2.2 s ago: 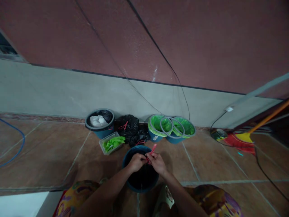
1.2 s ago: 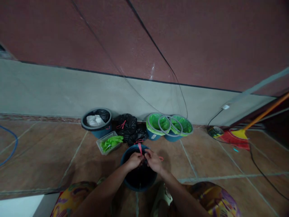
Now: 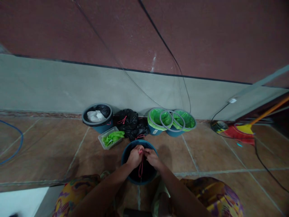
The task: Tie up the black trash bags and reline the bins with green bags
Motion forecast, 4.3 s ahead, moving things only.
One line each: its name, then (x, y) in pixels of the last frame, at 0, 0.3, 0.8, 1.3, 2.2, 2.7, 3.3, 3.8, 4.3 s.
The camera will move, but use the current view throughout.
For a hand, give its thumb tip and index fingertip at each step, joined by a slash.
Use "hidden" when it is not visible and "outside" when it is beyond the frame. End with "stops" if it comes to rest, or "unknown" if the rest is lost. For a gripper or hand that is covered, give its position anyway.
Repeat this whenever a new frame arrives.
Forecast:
black trash bag with red drawstring: (140, 168) (141, 169) (141, 169) (141, 169) (141, 168) (138, 169) (137, 170) (134, 166) (135, 131)
left hand: (141, 152)/(144, 153) (141, 153)/(143, 154) (141, 154)/(143, 154) (142, 154)/(143, 156) (137, 157)/(139, 160) (136, 156)/(137, 151) (137, 170)/(139, 158) (139, 157)/(140, 149) (130, 135)/(126, 127)
right hand: (143, 153)/(139, 153) (144, 154)/(141, 155) (144, 154)/(142, 155) (145, 152)/(142, 154) (150, 158)/(147, 159) (142, 167)/(141, 154) (145, 162)/(141, 160) (152, 150)/(146, 146) (152, 106)/(149, 105)

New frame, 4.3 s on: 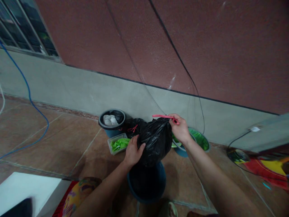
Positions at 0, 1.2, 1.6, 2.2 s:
black trash bag with red drawstring: (154, 142) (150, 128) stops
left hand: (143, 144)/(140, 136) (144, 155)/(144, 148) (145, 152)/(146, 146) (138, 153)/(139, 145)
right hand: (169, 120)/(166, 119) (146, 137)/(147, 132) unknown

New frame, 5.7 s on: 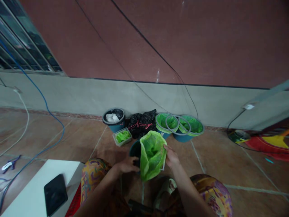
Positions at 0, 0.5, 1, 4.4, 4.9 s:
green trash bag: (152, 155) (150, 159) (152, 135) (145, 155) (146, 159)
left hand: (140, 170)/(141, 160) (130, 147)/(127, 148) (117, 116)/(119, 114) (131, 152)/(132, 157) (128, 152)/(130, 154)
right hand: (163, 144)/(163, 146) (169, 151)/(170, 153) (185, 120)/(182, 122) unknown

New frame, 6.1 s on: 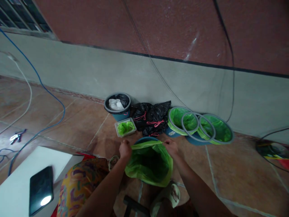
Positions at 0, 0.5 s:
left hand: (127, 145)/(129, 144) (141, 148)/(142, 147)
right hand: (164, 143)/(164, 144) (159, 142)/(158, 141)

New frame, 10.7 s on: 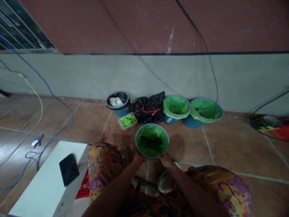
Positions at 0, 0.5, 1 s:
left hand: (147, 157)/(145, 155) (142, 147)/(137, 140) (144, 138)/(141, 128)

